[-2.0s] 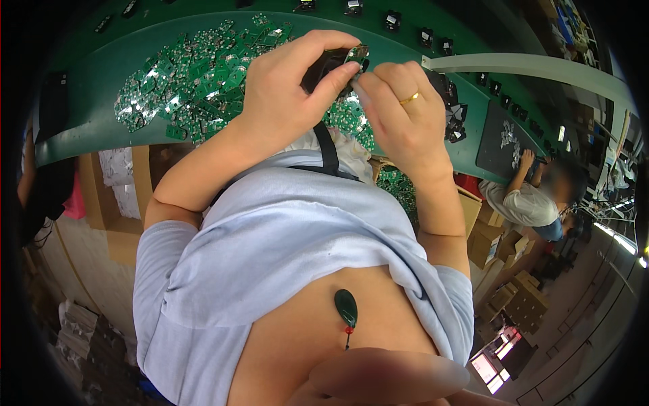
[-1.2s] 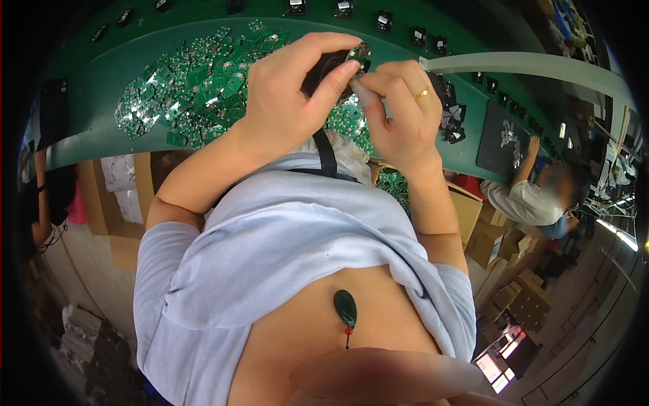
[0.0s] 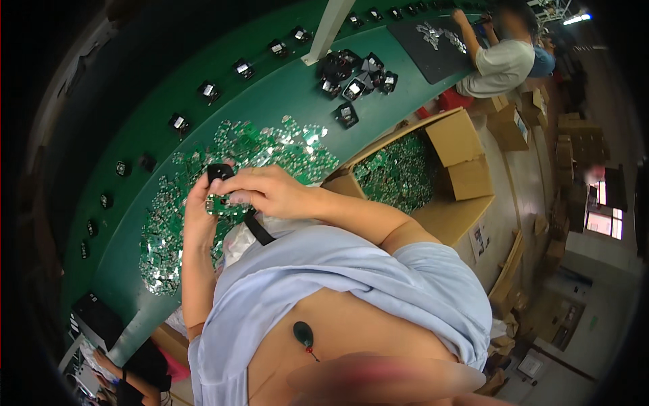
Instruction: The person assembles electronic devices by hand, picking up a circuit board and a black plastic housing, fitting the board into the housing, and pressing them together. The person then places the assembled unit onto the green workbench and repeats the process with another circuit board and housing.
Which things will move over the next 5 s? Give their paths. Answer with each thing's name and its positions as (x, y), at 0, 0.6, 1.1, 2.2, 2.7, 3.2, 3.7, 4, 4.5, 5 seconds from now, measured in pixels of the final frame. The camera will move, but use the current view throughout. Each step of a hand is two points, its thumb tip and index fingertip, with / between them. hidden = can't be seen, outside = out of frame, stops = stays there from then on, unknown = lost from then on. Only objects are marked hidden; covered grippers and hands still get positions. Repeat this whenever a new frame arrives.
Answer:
black plastic housing: (220, 177) (188, 195) (168, 194) (161, 131) (151, 152) (151, 152) (151, 152) (151, 152) (151, 152) hidden
green circuit board: (216, 203) (186, 216) (167, 195) (161, 131) (150, 151) (150, 151) (150, 151) (150, 151) (150, 151) hidden
black plastic housing: (178, 123) (178, 123) (178, 123) (177, 134) (177, 152) (178, 190) (169, 185) (179, 192) (187, 206) (187, 196)
green circuit board: hidden hidden hidden hidden hidden hidden (195, 165) (189, 173) (208, 168) (201, 181)
left hand: (219, 179)/(222, 166) (198, 193)/(204, 182) (186, 197)/(184, 178) (153, 130)/(154, 135) (163, 145)/(158, 145) (170, 189)/(172, 186) (162, 185)/(168, 179) (170, 195)/(179, 184) (180, 208)/(172, 198) (180, 200)/(173, 191)
right hand: (234, 196)/(220, 190) (209, 213)/(200, 212) (191, 192)/(186, 189) (174, 155)/(187, 130) (188, 157)/(176, 156) (203, 156)/(205, 142) (199, 155)/(197, 150) (199, 196)/(190, 187) (218, 173)/(211, 167) (211, 187)/(204, 183)

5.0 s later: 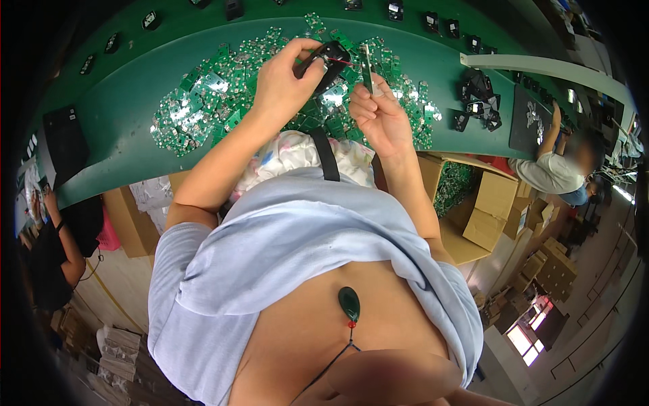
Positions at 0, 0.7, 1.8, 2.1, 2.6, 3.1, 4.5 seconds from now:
black plastic housing: (324, 65) (333, 74) (316, 84) (321, 80) (312, 83) (308, 80) (312, 87)
green circuit board: (366, 69) (335, 70) (339, 83) (336, 67) stops
left hand: (322, 63)/(318, 48) (344, 71)/(336, 65) (339, 79)/(342, 66) (336, 78)/(338, 52) (335, 79)/(339, 51) (334, 73)/(337, 45) (331, 78)/(333, 52)
right hand: (379, 84)/(373, 74) (357, 84)/(365, 71) (352, 79)/(360, 76) (357, 90)/(364, 85) (356, 88)/(356, 81) (351, 89)/(358, 83) (350, 94)/(354, 88)

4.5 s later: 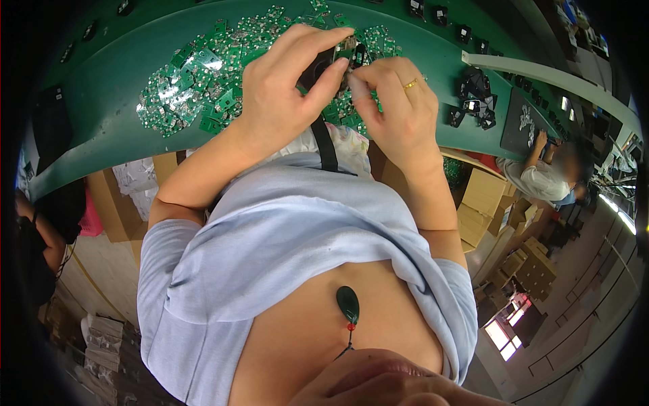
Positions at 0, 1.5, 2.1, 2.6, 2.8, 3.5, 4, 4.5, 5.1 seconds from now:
black plastic housing: (324, 67) (320, 65) (323, 49) (303, 4) hidden hidden hidden hidden hidden
green circuit board: (347, 51) (341, 55) (328, 44) (302, 3) hidden hidden hidden hidden hidden
black plastic housing: hidden hidden hidden hidden outside (270, 39) (274, 21) (303, 32) (327, 41)
green circuit board: hidden hidden hidden hidden hidden hidden (337, 23) (347, 26) (330, 43)
left hand: (340, 61)/(348, 34) (327, 74)/(320, 56) (323, 59)/(313, 43) (299, 6)/(296, 5) outside (274, 38)/(277, 34) (275, 21)/(272, 18) (299, 28)/(301, 25) (326, 38)/(319, 26)
right hand: (357, 80)/(365, 74) (346, 73)/(350, 67) (331, 59)/(334, 51) (309, 15)/(316, 2) (307, 0)/outside (324, 20)/(310, 6) (345, 19)/(345, 11) (363, 32)/(361, 29) (352, 50)/(354, 48)

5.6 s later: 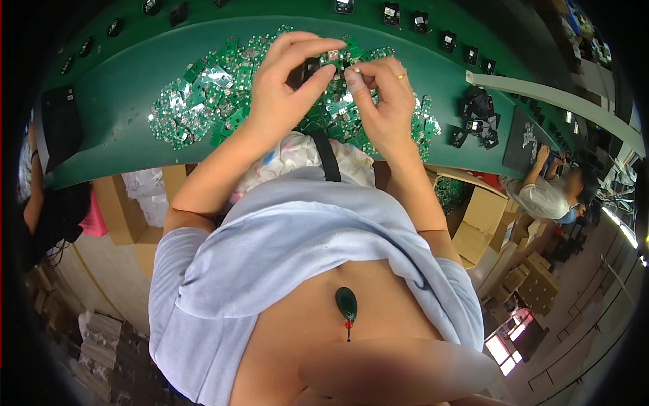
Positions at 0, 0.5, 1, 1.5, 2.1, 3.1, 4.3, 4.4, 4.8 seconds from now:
black plastic housing: (312, 71) (309, 73) (318, 79) (303, 73) (304, 76) (309, 59) (323, 82) (333, 78) (317, 59)
green circuit board: (337, 65) (336, 72) (341, 79) (336, 67) (335, 59) (333, 54) (341, 73) (337, 72) (318, 55)
left hand: (330, 64)/(338, 43) (334, 68)/(335, 58) (339, 73)/(343, 57) (326, 73)/(324, 44) (332, 69)/(310, 49) (321, 63)/(315, 37) (330, 90)/(318, 66) (330, 89)/(318, 63) (316, 66)/(304, 49)
right hand: (350, 76)/(357, 69) (343, 76)/(353, 71) (350, 75)/(361, 70) (353, 94)/(355, 84) (352, 85)/(353, 75) (333, 78)/(366, 46) (345, 85)/(351, 79) (343, 86)/(348, 79) (322, 76)/(340, 51)

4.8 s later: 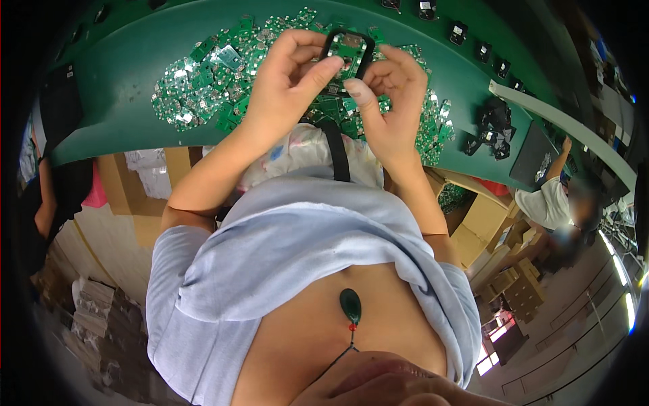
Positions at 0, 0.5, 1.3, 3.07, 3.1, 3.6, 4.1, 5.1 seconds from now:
black plastic housing: (345, 59) outside hidden hidden hidden hidden hidden hidden
green circuit board: (346, 54) outside hidden hidden hidden hidden hidden hidden
black plastic housing: hidden outside (296, 45) (329, 81) (329, 81) (324, 101) (316, 101) (315, 118)
green circuit board: hidden hidden hidden (344, 104) (343, 103) (360, 92) (342, 94) (344, 100)
left hand: (343, 66)/(331, 44) outside (295, 49)/(305, 39) (331, 81)/(344, 63) (330, 79)/(342, 59) (334, 89)/(342, 65) (341, 93)/(349, 68) (341, 108)/(345, 80)
right hand: (348, 78)/(372, 54) (322, 1)/outside (345, 35)/(329, 18) (360, 125)/(380, 96) (354, 127)/(376, 99) (367, 106)/(388, 82) (366, 106)/(371, 101) (362, 126)/(370, 128)

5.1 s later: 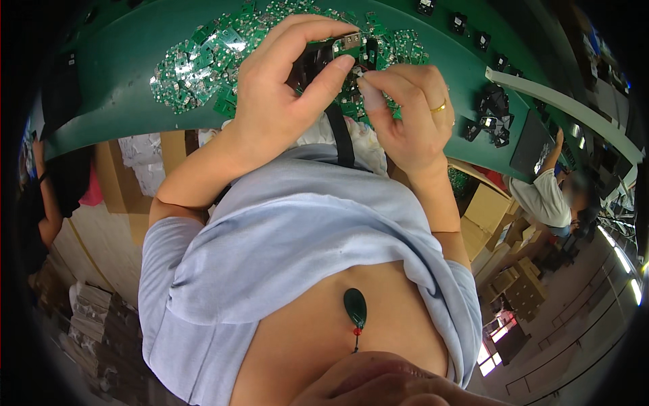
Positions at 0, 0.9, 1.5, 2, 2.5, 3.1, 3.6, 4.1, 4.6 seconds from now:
black plastic housing: (319, 63) (326, 41) (333, 79) (335, 61) (319, 43) (335, 61) (327, 56) (325, 53) (317, 63)
green circuit board: (348, 51) (342, 43) (344, 84) (335, 75) (333, 76) (361, 62) (368, 60) (359, 59) (353, 56)
left hand: (344, 58)/(349, 29) (336, 41)/(333, 13) (342, 77)/(365, 60) (342, 57)/(351, 44) (330, 36)/(331, 30) (350, 77)/(340, 25) (354, 80)/(359, 60) (348, 71)/(348, 62) (343, 67)/(351, 24)
right hand: (365, 82)/(374, 75) (349, 71)/(383, 42) (351, 109)/(371, 79) (345, 97)/(339, 78) (334, 86)/(341, 66) (358, 74)/(367, 67) (371, 69)/(377, 67) (358, 75)/(372, 67) (360, 78)/(371, 72)

